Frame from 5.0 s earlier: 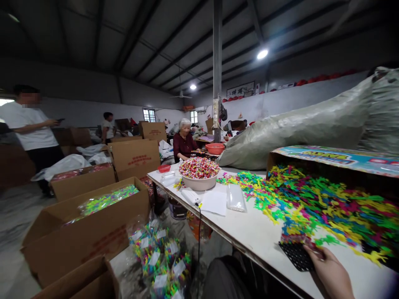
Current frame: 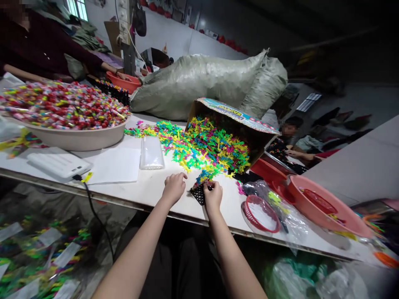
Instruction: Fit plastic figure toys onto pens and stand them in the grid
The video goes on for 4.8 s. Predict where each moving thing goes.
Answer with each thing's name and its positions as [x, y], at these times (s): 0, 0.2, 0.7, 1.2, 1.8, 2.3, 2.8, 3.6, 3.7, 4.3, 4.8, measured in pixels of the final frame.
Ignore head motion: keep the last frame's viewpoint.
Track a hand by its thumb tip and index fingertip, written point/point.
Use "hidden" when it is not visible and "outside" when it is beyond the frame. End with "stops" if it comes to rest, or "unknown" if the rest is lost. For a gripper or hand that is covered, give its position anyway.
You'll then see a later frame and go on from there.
left hand: [181, 182]/[187, 180] [181, 182]/[186, 180] [176, 178]/[178, 175] [201, 184]/[197, 183] stops

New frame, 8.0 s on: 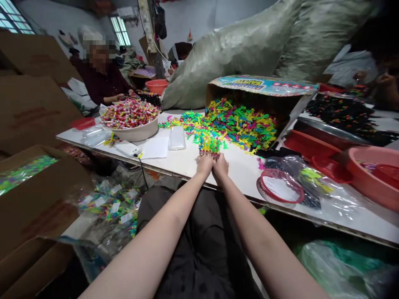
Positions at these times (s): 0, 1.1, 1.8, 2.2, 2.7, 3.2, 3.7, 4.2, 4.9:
green plastic figure toy: hidden hidden [223, 125] [179, 146] [186, 149] [190, 153] stops
left hand: [213, 156]/[210, 155] [193, 144]/[194, 143] [175, 135]/[181, 134] [175, 141]/[180, 145] [179, 148]/[181, 153] [179, 147]/[182, 150] [170, 147]/[173, 145] [172, 146]/[174, 145] [163, 144]/[165, 146]
right hand: [214, 157]/[216, 156] [226, 152]/[228, 147] [212, 130]/[216, 127] [181, 131]/[178, 130] [189, 133]/[187, 133] [184, 124]/[186, 124] [191, 129]/[192, 128] unknown

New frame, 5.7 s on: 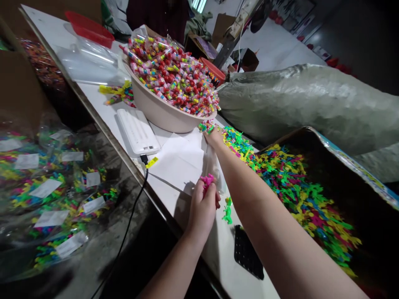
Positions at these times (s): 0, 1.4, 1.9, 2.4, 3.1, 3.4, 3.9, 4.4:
pink figure toy with yellow wheels: [207, 182] [196, 176] outside hidden hidden hidden hidden hidden
green figure toy with wheels: hidden [232, 124] [311, 263] hidden [299, 291] outside [302, 293] [302, 293]
left hand: [214, 184]/[216, 182] [202, 177]/[205, 177] unknown

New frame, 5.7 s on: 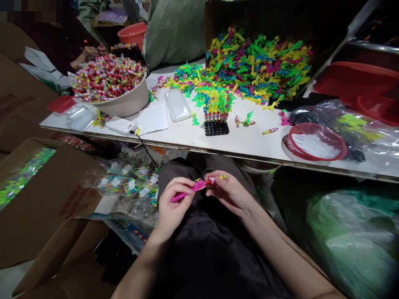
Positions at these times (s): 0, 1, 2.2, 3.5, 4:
pink figure toy with yellow wheels: [190, 190] [191, 190] [195, 190] [198, 175] [214, 140]
short red and yellow pen: [216, 179] [217, 177] [220, 181] [216, 188] [225, 154]
left hand: [192, 192]/[192, 194] [194, 191]/[195, 193] [196, 190]/[199, 192] [196, 182]/[187, 166] [222, 155]/[223, 152]
right hand: [215, 179]/[209, 177] [216, 175]/[212, 176] [213, 178]/[214, 181] [220, 194]/[214, 187] [226, 159]/[223, 155]

